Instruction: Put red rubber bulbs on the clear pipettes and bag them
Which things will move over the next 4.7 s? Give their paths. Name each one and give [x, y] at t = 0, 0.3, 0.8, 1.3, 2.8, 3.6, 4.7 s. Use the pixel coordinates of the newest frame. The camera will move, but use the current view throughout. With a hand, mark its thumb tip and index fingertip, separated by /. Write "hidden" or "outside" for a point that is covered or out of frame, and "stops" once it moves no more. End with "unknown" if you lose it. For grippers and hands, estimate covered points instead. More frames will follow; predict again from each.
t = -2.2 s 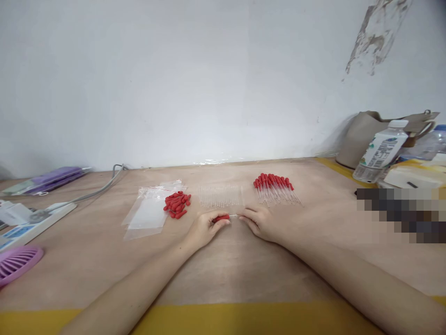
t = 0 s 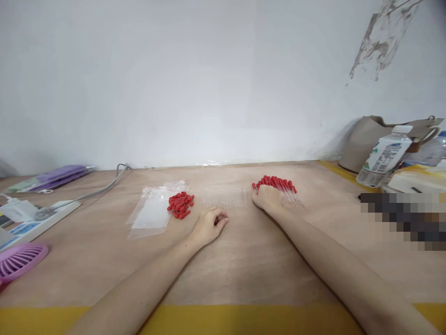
clear pipette: hidden hidden [247, 198] [254, 211] [240, 218] [242, 220] [240, 223]
left hand: [226, 219]/[227, 219] [227, 219]/[228, 220] [188, 209]/[192, 207] [184, 210]/[189, 211] [229, 219]/[232, 217] [233, 224]/[235, 222] [233, 226]/[236, 225]
right hand: [256, 190]/[260, 194] [254, 193]/[257, 195] [253, 199]/[254, 199] [261, 216]/[262, 218] [247, 219]/[246, 223] [250, 222]/[245, 220] [244, 223]/[245, 227]

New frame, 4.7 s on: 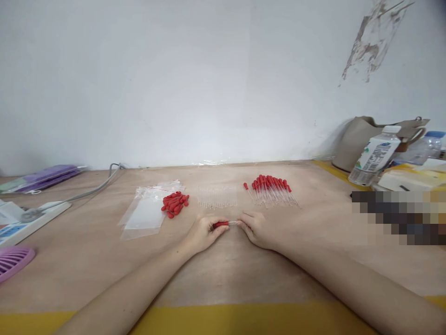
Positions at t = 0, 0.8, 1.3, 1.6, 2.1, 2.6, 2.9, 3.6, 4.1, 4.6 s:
red rubber bulb: [222, 224] [251, 186] stops
red rubber bulb: hidden hidden hidden hidden hidden [205, 197] [221, 221] [222, 218] [226, 224] [223, 220]
clear pipette: hidden hidden [236, 196] [243, 195] [250, 200] [251, 204] [249, 212] [235, 219] [237, 223] [236, 219]
left hand: [228, 226]/[231, 224] [227, 219]/[227, 218] [227, 219]/[228, 219] [198, 200]/[197, 202] [189, 196]/[184, 199] [201, 200]/[200, 201] [219, 224]/[221, 220] [223, 219]/[225, 220] [228, 225]/[230, 227] [228, 225]/[229, 222]
right hand: [239, 223]/[240, 227] [254, 191]/[258, 196] [238, 195]/[241, 199] [245, 199]/[246, 200] [257, 208]/[257, 206] [258, 208]/[259, 210] [256, 215]/[257, 213] [244, 220]/[243, 223] [242, 221]/[241, 225] [243, 221]/[240, 221]

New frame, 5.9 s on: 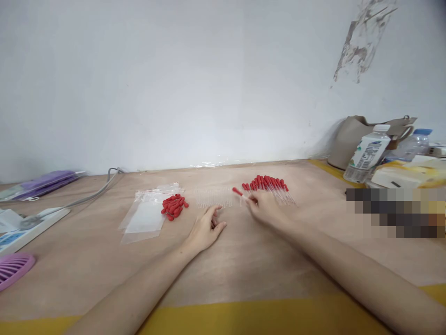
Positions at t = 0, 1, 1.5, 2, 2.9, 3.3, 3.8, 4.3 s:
red rubber bulb: hidden hidden hidden hidden [215, 216] [218, 219] [219, 218] [222, 224]
clear pipette: hidden [242, 198] [244, 207] [242, 209] [239, 211] [231, 215] [231, 219] [233, 223]
left hand: [224, 222]/[224, 209] [225, 224]/[226, 222] [187, 189]/[182, 190] unknown
right hand: [249, 198]/[249, 204] [246, 201]/[248, 203] [251, 211]/[253, 213] [250, 211]/[253, 213] [246, 211]/[246, 215] [240, 219]/[236, 220] [238, 223]/[235, 225] [240, 222]/[235, 225]

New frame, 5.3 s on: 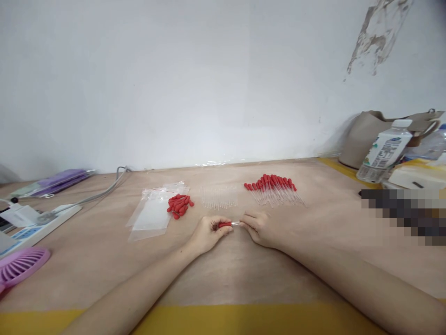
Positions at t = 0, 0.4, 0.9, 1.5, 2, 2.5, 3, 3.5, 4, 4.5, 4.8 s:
red rubber bulb: [225, 224] [225, 226] [244, 189] [255, 187] hidden hidden hidden hidden hidden hidden hidden
clear pipette: [238, 223] [238, 225] [255, 196] hidden hidden hidden hidden hidden hidden hidden hidden
red rubber bulb: hidden hidden hidden hidden hidden hidden [187, 196] [224, 222] [225, 218] [227, 218] [230, 223]
clear pipette: hidden hidden hidden hidden [237, 195] [246, 199] [248, 211] [252, 211] [241, 217] [239, 220] [240, 223]
left hand: [232, 228]/[233, 226] [232, 228]/[234, 225] [228, 223]/[225, 209] [229, 224]/[230, 219] [229, 224]/[230, 220] [199, 204]/[199, 206] [195, 199]/[192, 204] [222, 224]/[223, 222] [228, 219]/[230, 220] [232, 221]/[234, 224] [233, 225]/[235, 228]
right hand: [242, 223]/[242, 227] [240, 223]/[243, 232] [257, 201]/[255, 204] [259, 190]/[265, 194] [239, 195]/[243, 196] [253, 205]/[254, 206] [253, 213]/[258, 214] [260, 211]/[263, 215] [250, 220]/[247, 221] [247, 223]/[244, 226] [247, 223]/[242, 227]

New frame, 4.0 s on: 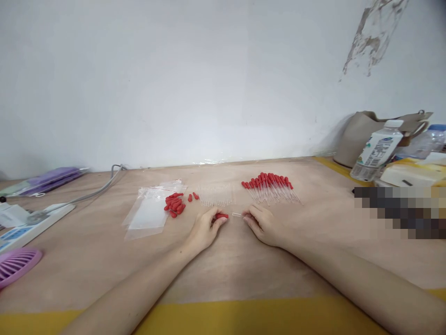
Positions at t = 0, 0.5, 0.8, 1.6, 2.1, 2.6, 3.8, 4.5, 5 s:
pile of red rubber bulbs: [175, 205] [175, 205] [175, 205] [175, 205] [175, 205] [175, 205] [177, 203] [197, 200] [194, 201]
left hand: [226, 217]/[227, 218] [230, 219]/[231, 222] [231, 223]/[233, 226] [229, 222]/[230, 223] [230, 224]/[231, 222] [228, 220]/[232, 220] [182, 191]/[177, 187] [203, 189]/[203, 196] [196, 188]/[188, 187]
right hand: [247, 217]/[244, 219] [245, 221]/[241, 224] [245, 221]/[240, 225] [246, 217]/[244, 221] [242, 219]/[240, 224] [244, 218]/[247, 224] [235, 193]/[237, 194] [243, 196]/[242, 197] [249, 199]/[246, 200]

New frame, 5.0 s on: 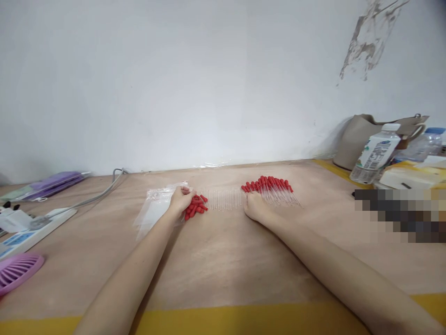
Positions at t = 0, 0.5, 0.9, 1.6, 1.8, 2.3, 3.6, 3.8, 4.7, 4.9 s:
red rubber bulb: [186, 191] [191, 187] [221, 224] [220, 220] [221, 219] [225, 227] [222, 228] [221, 226] [261, 187] hidden
clear pipette: [245, 196] [245, 197] [244, 197] [234, 218] [234, 219] [235, 225] [235, 226] [234, 225] hidden hidden
left hand: [197, 191]/[189, 191] [194, 187]/[191, 188] [217, 227]/[221, 224] [223, 220]/[223, 221] [225, 222]/[225, 221] [228, 229]/[231, 231] [229, 231]/[231, 230] [228, 229]/[231, 227] [225, 223]/[227, 223] [224, 223]/[227, 224]
right hand: [250, 203]/[247, 203] [251, 203]/[246, 201] [252, 203]/[248, 200] [243, 220]/[242, 223] [243, 222]/[240, 224] [243, 224]/[239, 227] [237, 226]/[237, 230] [236, 225]/[236, 229] [258, 189]/[263, 193] [255, 189]/[258, 191]

